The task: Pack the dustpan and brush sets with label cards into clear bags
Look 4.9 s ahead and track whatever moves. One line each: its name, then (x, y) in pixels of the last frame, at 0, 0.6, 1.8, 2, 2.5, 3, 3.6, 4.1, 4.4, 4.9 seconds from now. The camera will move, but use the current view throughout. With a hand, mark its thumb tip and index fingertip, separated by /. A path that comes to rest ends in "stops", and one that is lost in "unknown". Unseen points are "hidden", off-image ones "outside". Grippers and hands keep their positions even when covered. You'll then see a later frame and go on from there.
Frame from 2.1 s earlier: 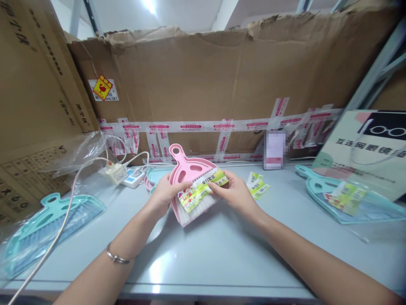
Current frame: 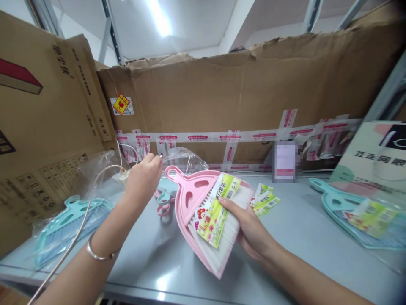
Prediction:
pink dustpan and brush set: (208, 212) (210, 203) (211, 194) (214, 195) (215, 192) (209, 196) (206, 192) (203, 192) (200, 192) (201, 184)
green and yellow label card: (216, 210) (214, 206) (220, 205) (220, 204) (221, 201) (211, 198) (208, 193) (202, 190) (198, 191) (203, 186)
clear plastic bag: (181, 163) (189, 171) (200, 179) (202, 181) (205, 184) (204, 194) (205, 198) (202, 196) (199, 198) (203, 193)
left hand: (161, 164)/(160, 168) (189, 191)/(189, 191) unknown
right hand: (217, 198)/(215, 191) (217, 196)/(216, 189) (221, 197)/(222, 189) (221, 195)/(224, 188) (220, 196)/(223, 188) (214, 199)/(215, 190) (215, 195)/(215, 190) (227, 205)/(218, 185) (221, 202)/(216, 191) (222, 196)/(224, 192)

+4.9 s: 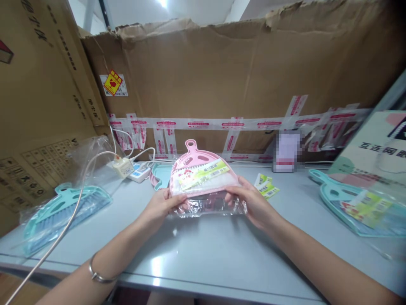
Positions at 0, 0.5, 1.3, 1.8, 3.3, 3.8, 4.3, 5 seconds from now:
pink dustpan and brush set: (201, 173) (202, 172) (202, 171) (201, 172) hidden hidden (363, 201) (363, 201)
green and yellow label card: (203, 175) (202, 175) (204, 175) (206, 185) hidden hidden (387, 216) (387, 216)
clear plastic bag: (203, 182) (202, 181) (202, 175) (202, 176) hidden hidden (368, 207) (368, 207)
teal dustpan: (162, 175) (162, 175) (162, 175) (162, 175) (162, 175) (162, 175) (172, 173) (152, 163)
left hand: (190, 196)/(189, 202) (188, 195)/(187, 205) (183, 189)/(177, 193) (190, 193)/(186, 181) (177, 189)/(176, 176) (181, 191)/(184, 189) (173, 185)/(174, 183) (140, 157)/(130, 145)
right hand: (222, 185)/(224, 181) (227, 197)/(223, 181) (228, 190)/(235, 200) (227, 186)/(237, 162) unknown

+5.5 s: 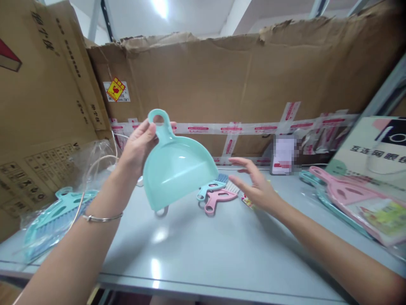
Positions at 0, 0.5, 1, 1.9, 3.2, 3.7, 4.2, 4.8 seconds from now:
teal dustpan: (178, 169) (197, 189) (197, 195) (195, 202) (198, 206) (195, 197) (194, 197) (189, 181)
teal brush with blue bristles: (212, 186) (212, 186) (206, 187) (196, 190) (198, 198) (194, 191) (192, 191) (188, 179)
green and yellow label card: (247, 201) (247, 201) (247, 201) (247, 201) (247, 201) (247, 201) (229, 203) (189, 208)
left hand: (159, 123)/(166, 118) (185, 179)/(185, 176) (187, 182)/(186, 181) (180, 172)/(188, 178) (190, 183)/(194, 187) (184, 177)/(184, 187) (183, 176)/(185, 183) (180, 171)/(182, 172)
right hand: (230, 176)/(229, 162) (221, 186)/(216, 190) (214, 192)/(209, 192) (204, 168)/(197, 167) (200, 168)/(201, 172) (268, 189)/(281, 190) unknown

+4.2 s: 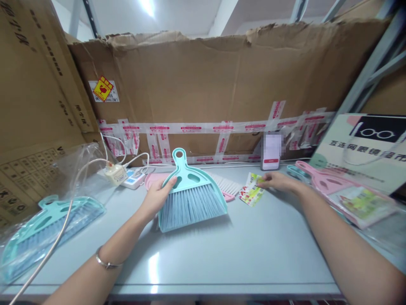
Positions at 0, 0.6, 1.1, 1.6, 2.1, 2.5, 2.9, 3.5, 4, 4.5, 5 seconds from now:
teal dustpan: (190, 197) (185, 182) (187, 185) (186, 179) (200, 184) (199, 187) (203, 183) (230, 174) (210, 208) (203, 211) (200, 208)
teal brush with blue bristles: (188, 191) (184, 180) (185, 181) (184, 176) (198, 181) (197, 184) (201, 180) (228, 171) (205, 205) (200, 205) (197, 204)
green and yellow label card: (223, 199) (188, 211) (192, 189) (190, 180) (199, 186) (202, 188) (207, 184) (233, 170) (212, 202) (205, 205) (206, 212)
clear plastic bag: hidden hidden hidden (73, 168) (73, 168) (78, 167) (68, 146) (178, 181) (166, 174) (180, 179) (181, 184)
left hand: (179, 177)/(180, 184) (176, 173)/(178, 173) (181, 176)/(178, 175) (184, 181)/(175, 172) (115, 153)/(107, 147) (88, 172)/(79, 176) (77, 156)/(75, 153) (175, 192)/(179, 193) (164, 181)/(167, 181) (187, 188)/(185, 193) (192, 192)/(192, 197)

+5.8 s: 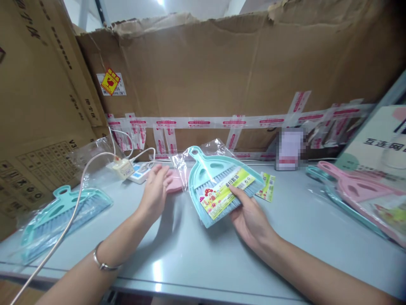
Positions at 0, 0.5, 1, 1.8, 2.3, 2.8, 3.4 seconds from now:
teal dustpan: (219, 185) (225, 177) (205, 174) (210, 169) (212, 169) (207, 167) (206, 162)
teal brush with blue bristles: (215, 179) (222, 172) (203, 169) (209, 166) (209, 166) (205, 162) (205, 157)
green and yellow label card: (226, 191) (229, 183) (203, 174) (210, 172) (210, 171) (206, 170) (206, 169)
clear plastic bag: (202, 163) (211, 170) (202, 176) (210, 176) (212, 181) (208, 172) (206, 164)
left hand: (166, 166)/(170, 163) (202, 187)/(207, 184) (193, 182)/(194, 175) (197, 184)/(193, 188) (195, 197)/(195, 173) (185, 176)/(183, 177) (187, 179)/(178, 161)
right hand: (229, 184)/(231, 175) (231, 178)/(234, 170) (230, 179)/(235, 191) (226, 182)/(228, 184) (232, 182)/(232, 184) (230, 212)/(229, 162) (235, 176)/(246, 155)

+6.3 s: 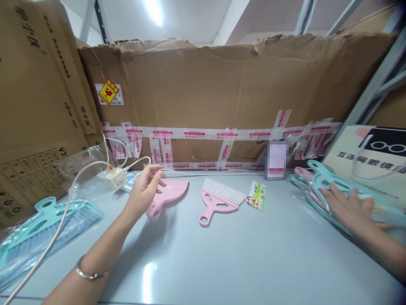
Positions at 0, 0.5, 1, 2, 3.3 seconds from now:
pink dustpan: (169, 191) (168, 190) (149, 181) (184, 177) (206, 206)
pink brush with white bristles: (219, 201) (219, 201) (219, 201) (217, 204) (208, 196)
left hand: (164, 173)/(164, 172) (163, 203)/(157, 201) (147, 154)/(142, 137) (174, 172)/(170, 168) (195, 186)/(199, 177)

